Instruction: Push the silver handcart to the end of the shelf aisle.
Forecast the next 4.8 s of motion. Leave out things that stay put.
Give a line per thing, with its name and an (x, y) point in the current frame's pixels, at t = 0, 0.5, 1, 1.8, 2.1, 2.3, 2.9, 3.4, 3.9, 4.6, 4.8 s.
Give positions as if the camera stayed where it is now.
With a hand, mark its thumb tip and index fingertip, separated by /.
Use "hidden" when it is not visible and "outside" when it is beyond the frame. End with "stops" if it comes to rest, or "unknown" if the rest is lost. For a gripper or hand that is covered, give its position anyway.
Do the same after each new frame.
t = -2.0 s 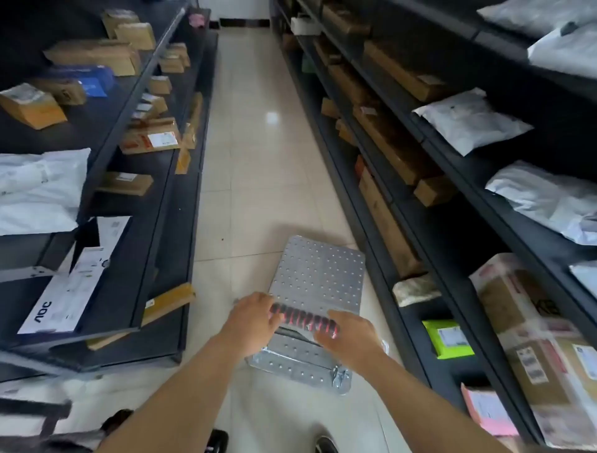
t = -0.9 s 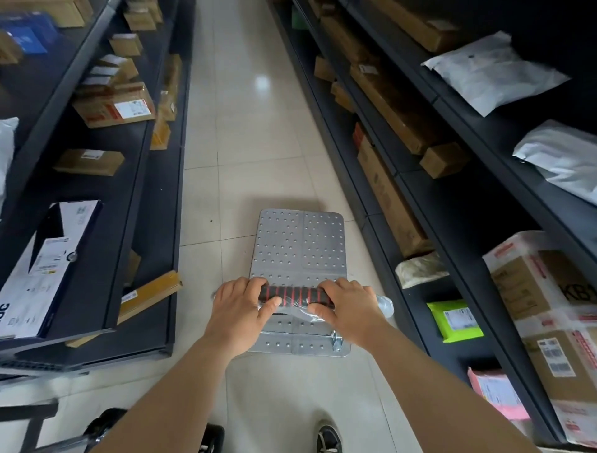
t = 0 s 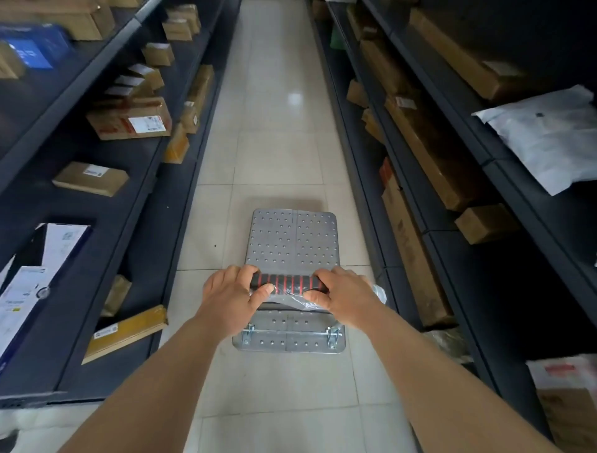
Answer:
silver handcart: (292, 276) (282, 207) (281, 156) (285, 93) (279, 75) (277, 66) (288, 38) (287, 21) (288, 8) outside outside
left hand: (268, 283)/(256, 273) (270, 215)/(261, 213) (271, 160)/(263, 163) (272, 94)/(266, 98) (269, 77)/(263, 83) (270, 66)/(264, 72) (279, 39)/(276, 43) (283, 22)/(279, 27) (285, 9)/(281, 14) outside outside
right hand: (306, 289)/(315, 280) (301, 221)/(317, 222) (297, 166)/(312, 172) (291, 98)/(303, 102) (287, 81)/(297, 87) (287, 70)/(296, 77) (294, 42)/(302, 47) (296, 26)/(302, 29) (297, 13)/(303, 15) outside outside

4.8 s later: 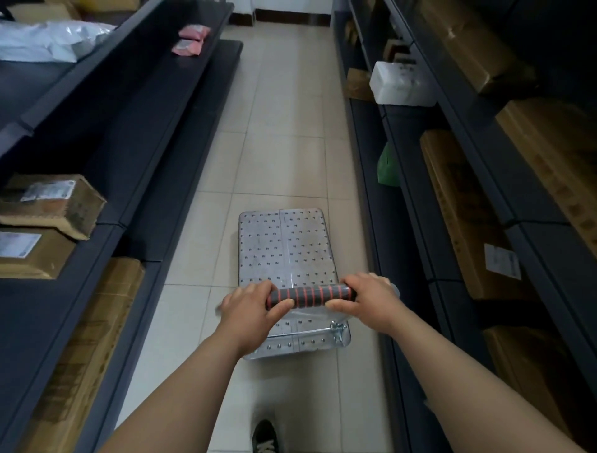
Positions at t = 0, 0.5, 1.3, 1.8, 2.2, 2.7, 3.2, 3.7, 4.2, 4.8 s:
silver handcart: (288, 278) (283, 166) (277, 99) (269, 66) (269, 45) (269, 25) (264, 8) outside outside outside
left hand: (289, 298)/(275, 299) (278, 179)/(269, 183) (268, 106)/(261, 111) (265, 70)/(259, 76) (261, 49)/(256, 54) (259, 26)/(254, 31) (261, 9)/(257, 15) outside outside outside
right hand: (325, 299)/(340, 295) (304, 181)/(318, 182) (289, 106)/(301, 110) (284, 71)/(293, 76) (277, 49)/(287, 55) (273, 27)/(282, 34) (274, 12)/(282, 17) outside/(281, 1) outside outside

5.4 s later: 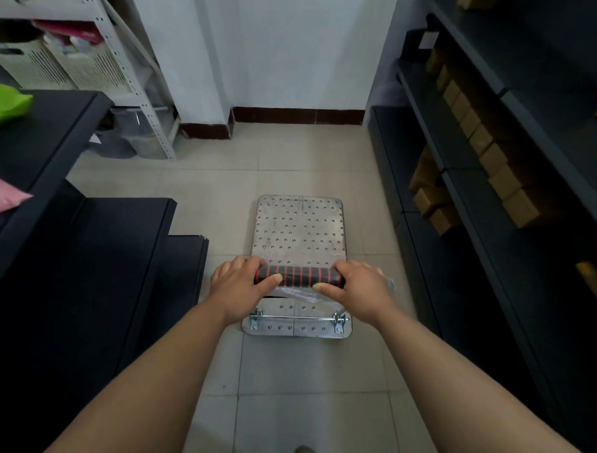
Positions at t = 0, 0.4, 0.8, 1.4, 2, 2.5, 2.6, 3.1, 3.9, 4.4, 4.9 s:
silver handcart: (299, 263) (297, 211) (297, 171) (296, 127) (285, 103) (282, 90) (282, 88) (274, 84) (270, 82) (276, 85) (276, 85)
left hand: (278, 273)/(268, 270) (287, 200)/(277, 203) (289, 148)/(281, 154) (278, 91)/(269, 103) (267, 67)/(263, 72) (257, 42)/(255, 52) (257, 34)/(256, 48) (249, 31)/(248, 44) (244, 30)/(247, 41) (268, 10)/(272, 15) outside
right hand: (314, 282)/(334, 282) (316, 206)/(331, 209) (316, 154)/(328, 156) (300, 98)/(313, 103) (286, 69)/(297, 75) (274, 53)/(285, 60) (275, 51)/(285, 58) (265, 46)/(275, 52) (263, 42)/(271, 48) (287, 11)/(300, 17) outside

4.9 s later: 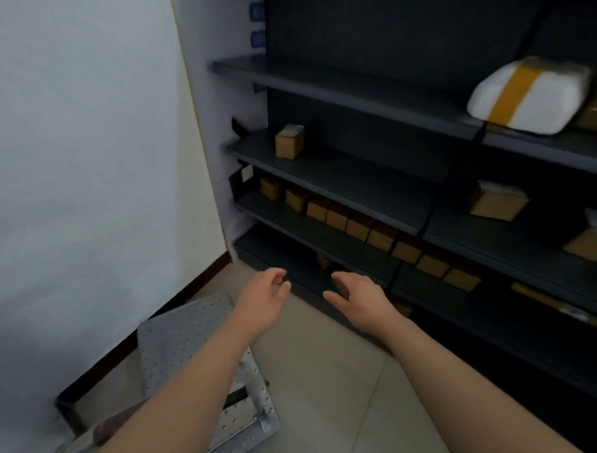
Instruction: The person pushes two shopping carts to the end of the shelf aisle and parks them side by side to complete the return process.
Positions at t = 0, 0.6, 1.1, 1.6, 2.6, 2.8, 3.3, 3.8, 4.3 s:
left hand: (289, 281)/(287, 271) outside/(589, 292) outside outside unknown
right hand: (324, 290)/(332, 269) outside outside outside unknown

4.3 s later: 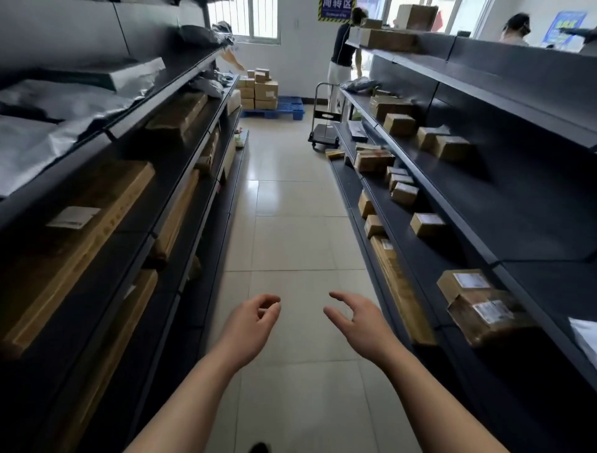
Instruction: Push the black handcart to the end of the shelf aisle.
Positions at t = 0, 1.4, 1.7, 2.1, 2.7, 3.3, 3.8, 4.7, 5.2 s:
left hand: (279, 302)/(283, 297) (292, 127)/(293, 130) (288, 109)/(289, 112) (291, 102)/(292, 105) (292, 90)/(292, 92) (286, 77)/(287, 79) (297, 71)/(298, 73) (309, 64)/(310, 66) (322, 70)/(322, 72)
right hand: (325, 306)/(328, 290) (308, 133)/(310, 133) (303, 116)/(305, 118) (303, 107)/(305, 109) (302, 94)/(303, 96) (295, 82)/(296, 84) (306, 77)/(307, 79) (316, 71)/(318, 73) (329, 73)/(331, 75)

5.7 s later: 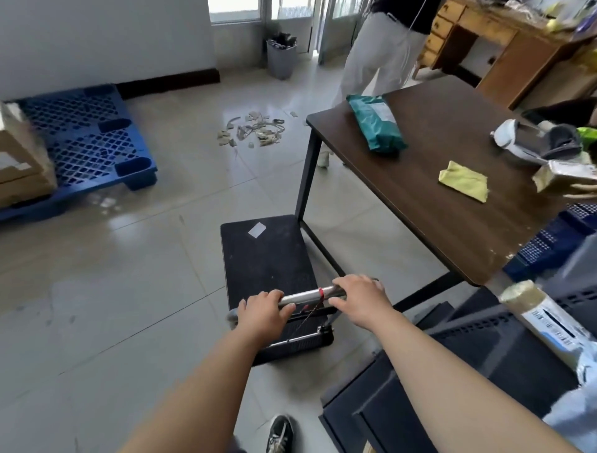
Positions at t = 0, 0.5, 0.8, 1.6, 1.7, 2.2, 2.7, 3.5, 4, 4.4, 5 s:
black handcart: (275, 285) (267, 285) (260, 284) (264, 310) (264, 312) (256, 335) (232, 355) (179, 361) (140, 403) (140, 436) outside
left hand: (291, 302)/(283, 299) (264, 294)/(256, 301) (226, 294)/(220, 299) (170, 319)/(171, 317) (162, 317)/(163, 315) (116, 320)/(124, 314) (46, 346)/(51, 338) outside outside outside (12, 428)/(47, 418)
right hand: (329, 295)/(332, 279) (302, 294)/(311, 289) (265, 298)/(278, 296) (194, 350)/(226, 352) (184, 351)/(216, 356) (122, 368)/(147, 386) (40, 403)/(66, 425) outside outside outside outside

